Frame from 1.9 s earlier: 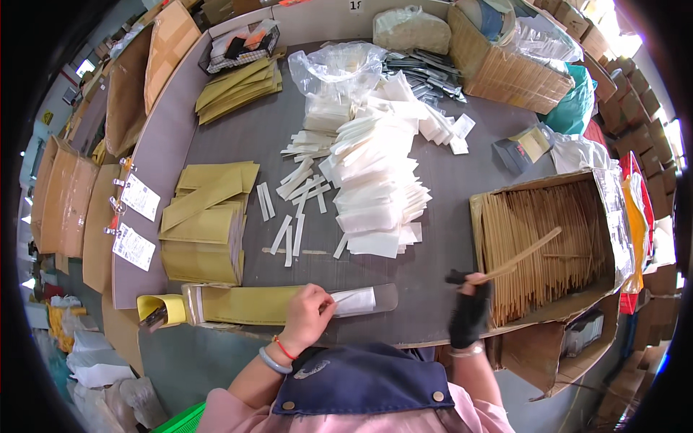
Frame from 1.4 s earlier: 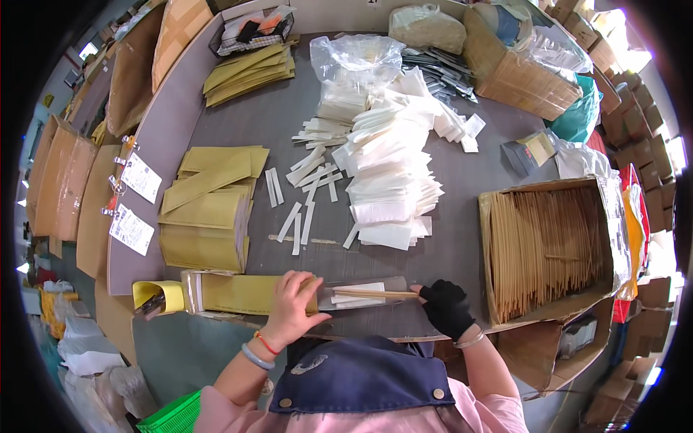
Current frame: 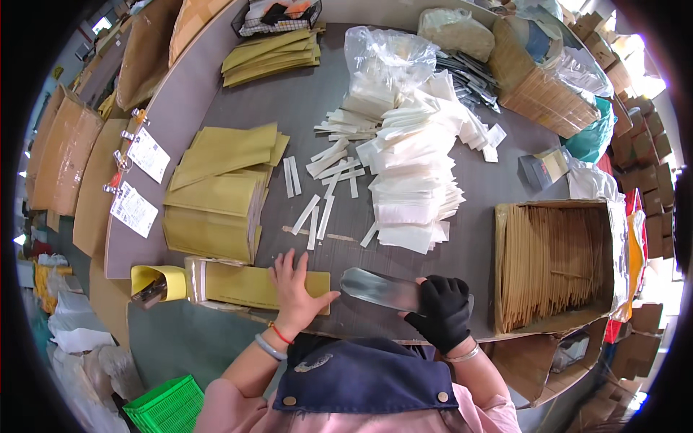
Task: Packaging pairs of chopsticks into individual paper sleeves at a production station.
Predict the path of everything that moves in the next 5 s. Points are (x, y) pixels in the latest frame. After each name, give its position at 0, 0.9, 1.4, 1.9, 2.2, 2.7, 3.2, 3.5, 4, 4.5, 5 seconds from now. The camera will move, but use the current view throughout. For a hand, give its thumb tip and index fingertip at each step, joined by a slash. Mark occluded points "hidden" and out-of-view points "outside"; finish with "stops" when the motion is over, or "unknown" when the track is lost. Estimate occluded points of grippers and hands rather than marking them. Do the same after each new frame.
kraft paper sleeve: (265, 288) (268, 287) (268, 287) (268, 287) (268, 287) (268, 287) (268, 288) (279, 289) (292, 288) (259, 247) (216, 181)
kraft paper sleeve: hidden hidden hidden hidden hidden hidden hidden hidden hidden (232, 285) (266, 288)
pair of wooden chopsticks: hidden hidden hidden (549, 258) (423, 274) (405, 284) (390, 299) (378, 292) hidden hidden hidden
folded white napkin: hidden hidden (402, 214) (408, 213) (375, 290) (373, 292) (371, 293) (356, 294) hidden hidden hidden
white wrapped toothpick: (325, 218) (341, 226) hidden hidden hidden hidden hidden hidden hidden hidden hidden
left hand: (329, 292)/(306, 254) (329, 239)/(324, 238) (384, 221)/(376, 210) (389, 232)/(385, 221) (359, 301)/(361, 284) (347, 303)/(347, 297) (330, 313)/(334, 282) (346, 318)/(352, 280) (350, 312)/(372, 278) (318, 280)/(322, 277) (335, 295)/(304, 255)
right hand: (406, 314)/(420, 282) (522, 289)/(534, 281) (531, 295)/(537, 287) (532, 290)/(531, 286) (460, 292)/(457, 282) (441, 298)/(439, 286) (426, 306)/(424, 294) (412, 296)/(411, 290) (374, 305)/(384, 288) (405, 308)/(421, 275) (407, 320)/(415, 287)

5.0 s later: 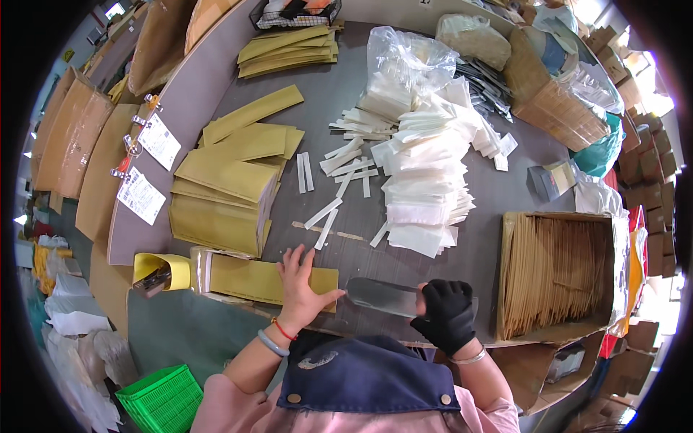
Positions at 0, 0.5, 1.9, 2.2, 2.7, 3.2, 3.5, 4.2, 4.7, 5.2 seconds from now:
flat metal insertion guide: (395, 299) (398, 297) (398, 297) (398, 297) (394, 285) (392, 299) (355, 296) (401, 298) stops
kraft paper sleeve: (271, 283) (269, 284) (276, 283) (282, 286) (279, 250) (226, 174) stops
kraft paper sleeve: hidden hidden hidden hidden (239, 279) (270, 282) (271, 279) (269, 283) (269, 283) (278, 285)
pair of wooden chopsticks: hidden hidden (397, 304) (384, 293) hidden hidden hidden hidden hidden hidden
pair of wooden chopsticks: hidden hidden hidden hidden hidden hidden hidden hidden (469, 269) (373, 295)
folded white napkin: hidden hidden (380, 299) (361, 298) hidden hidden hidden hidden hidden hidden
folded white napkin: hidden hidden hidden hidden hidden hidden hidden (411, 222) (379, 297) (369, 298)
left hand: (341, 293)/(311, 252) (326, 239)/(319, 235) (348, 311)/(349, 280) (350, 318)/(357, 279) (329, 282)/(345, 274) (339, 293)/(311, 250) (337, 271)/(322, 236) (389, 223)/(387, 220) (363, 300)/(363, 297) (347, 318)/(351, 280)
right hand: (412, 322)/(422, 290) (446, 288)/(460, 268) (435, 311)/(431, 298) (412, 299)/(412, 292) (406, 311)/(423, 278) (408, 321)/(420, 290) (360, 308)/(368, 276) (530, 296)/(534, 295) (493, 293)/(495, 283) (405, 304)/(401, 295)

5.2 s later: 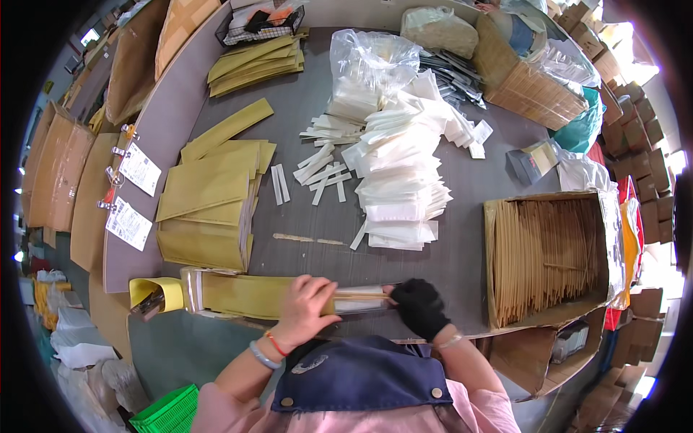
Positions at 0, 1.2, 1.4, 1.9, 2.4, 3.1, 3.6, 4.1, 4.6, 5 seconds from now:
flat metal insertion guide: (366, 298) (373, 296) (353, 302) (350, 303) (372, 299) stops
kraft paper sleeve: (265, 297) (203, 188) stops
pair of wooden chopsticks: hidden hidden hidden hidden hidden hidden hidden hidden (473, 242) (376, 298)
folded white napkin: hidden hidden hidden hidden hidden hidden hidden (389, 238) (362, 297) (361, 298)
small bunch of wrapped toothpicks: (322, 172) (322, 172) (322, 172) (315, 172) (326, 234) (326, 234) hidden hidden hidden hidden
stack of wrapped toothpicks: (331, 130) (331, 130) (331, 130) (331, 130) (333, 131) (324, 210) stops
left hand: (336, 322)/(336, 285) (325, 300)/(293, 261) (326, 300)/(295, 259) (327, 193)/(324, 166) (336, 160)/(337, 137) (286, 197)/(278, 192) (348, 223)/(346, 219) (367, 256)/(365, 252) (347, 301)/(347, 296) (325, 322)/(323, 286)
right hand: (392, 302)/(387, 294) (399, 316)/(409, 283) (369, 320)/(374, 288) (385, 290)/(394, 267) (396, 292)/(404, 273) (410, 285)/(416, 268) (483, 279)/(493, 269) (518, 286)/(523, 282) (503, 280)/(504, 277) (419, 303)/(415, 293)

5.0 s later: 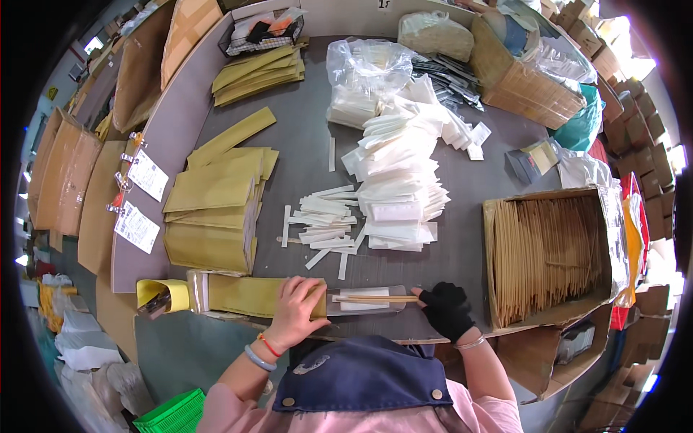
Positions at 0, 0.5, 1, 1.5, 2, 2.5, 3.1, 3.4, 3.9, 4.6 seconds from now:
flat metal insertion guide: (379, 297) (379, 297) (386, 277) (348, 300) (375, 294) (375, 294) (375, 294) (375, 294) (375, 294) (378, 289)
kraft paper sleeve: (263, 297) (281, 294) (212, 208) (208, 205) (208, 205) (208, 205) (208, 205) (208, 205) (208, 205) hidden
kraft paper sleeve: hidden hidden (275, 297) (262, 295) (261, 295) (261, 295) (261, 295) (265, 294) (284, 295) (217, 218)
pair of wooden chopsticks: hidden hidden hidden hidden hidden hidden (453, 264) (381, 300) hidden hidden
folded white napkin: hidden hidden hidden hidden hidden (398, 218) (378, 298) (368, 299) hidden hidden
left hand: (328, 322)/(326, 287) (349, 311)/(356, 276) (287, 259)/(283, 238) (330, 299)/(299, 262) (328, 258)/(323, 255) (379, 223)/(379, 220) (355, 292)/(355, 290) (337, 312)/(335, 289) (351, 316)/(355, 279) (328, 299)/(299, 262)
right hand: (422, 304)/(416, 294) (364, 304)/(369, 286) (408, 303)/(424, 273) (360, 319)/(367, 286) (518, 279)/(527, 274) (533, 284)/(537, 284) (484, 285)/(482, 279) (427, 303)/(419, 294) (368, 307)/(372, 290) (402, 311)/(413, 279)

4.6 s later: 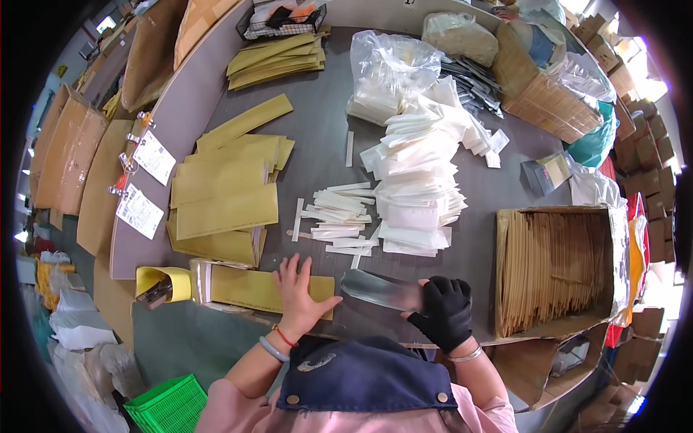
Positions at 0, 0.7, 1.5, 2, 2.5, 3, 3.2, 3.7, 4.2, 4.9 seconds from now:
flat metal insertion guide: (390, 292) (375, 300) (375, 300) (375, 300) (375, 300) (390, 292) (378, 296) (399, 279) (399, 283) (386, 299)
kraft paper sleeve: (269, 291) (267, 291) (267, 291) (267, 291) (273, 292) (293, 293) (268, 275) (217, 222) (254, 131) (254, 131)
pile of kraft paper sleeves: (224, 202) (224, 202) (224, 202) (224, 202) (224, 202) (224, 202) (224, 202) (227, 194) (264, 99) (264, 99)
pair of wooden chopsticks: hidden hidden (559, 256) (402, 287) (373, 300) hidden hidden hidden hidden hidden
folded white napkin: hidden hidden (407, 235) (374, 302) (377, 296) hidden hidden hidden hidden hidden
left hand: (335, 298)/(309, 258) (343, 253)/(342, 250) (384, 248)/(382, 245) (356, 306)/(356, 302) (345, 320)/(346, 285) (358, 314)/(370, 287) (335, 299)/(345, 293) (257, 254)/(223, 202) (301, 145)/(287, 123) (336, 298)/(309, 262)
right hand: (410, 315)/(424, 284) (472, 282)/(485, 270) (548, 294)/(545, 297) (443, 302)/(440, 289) (414, 302)/(411, 294) (376, 311)/(386, 281) (394, 318)/(402, 287) (410, 306)/(429, 279) (408, 310)/(428, 284) (405, 319)/(418, 288)

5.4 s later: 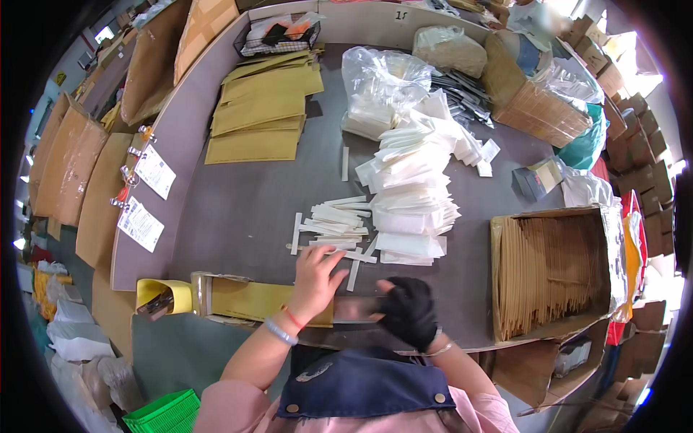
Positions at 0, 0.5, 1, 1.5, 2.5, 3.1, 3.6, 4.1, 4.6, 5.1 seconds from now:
flat metal insertion guide: (360, 310) (405, 305) (405, 305) (405, 305) (400, 300) (388, 305) (362, 312) (370, 310) stops
kraft paper sleeve: (269, 302) (269, 302) (269, 302) (269, 302) (292, 302) (228, 200) stops
folded white napkin: hidden hidden (405, 232) (371, 311) hidden hidden hidden hidden hidden hidden
left hand: (346, 277)/(341, 252) (355, 253)/(352, 249) (384, 234)/(380, 230) (357, 316)/(356, 312) (356, 324)/(369, 296) (332, 309)/(310, 271) (336, 311)/(303, 267) (330, 256)/(329, 253) (391, 251)/(386, 234) (391, 255)/(389, 240)
right hand: (380, 313)/(389, 288) (527, 296)/(531, 294) (524, 300)/(529, 295) (494, 290)/(493, 286) (373, 320)/(380, 298) (407, 326)/(419, 296) (369, 331)/(373, 299) (514, 292)/(526, 285) (524, 297)/(529, 293) (543, 294)/(543, 294)

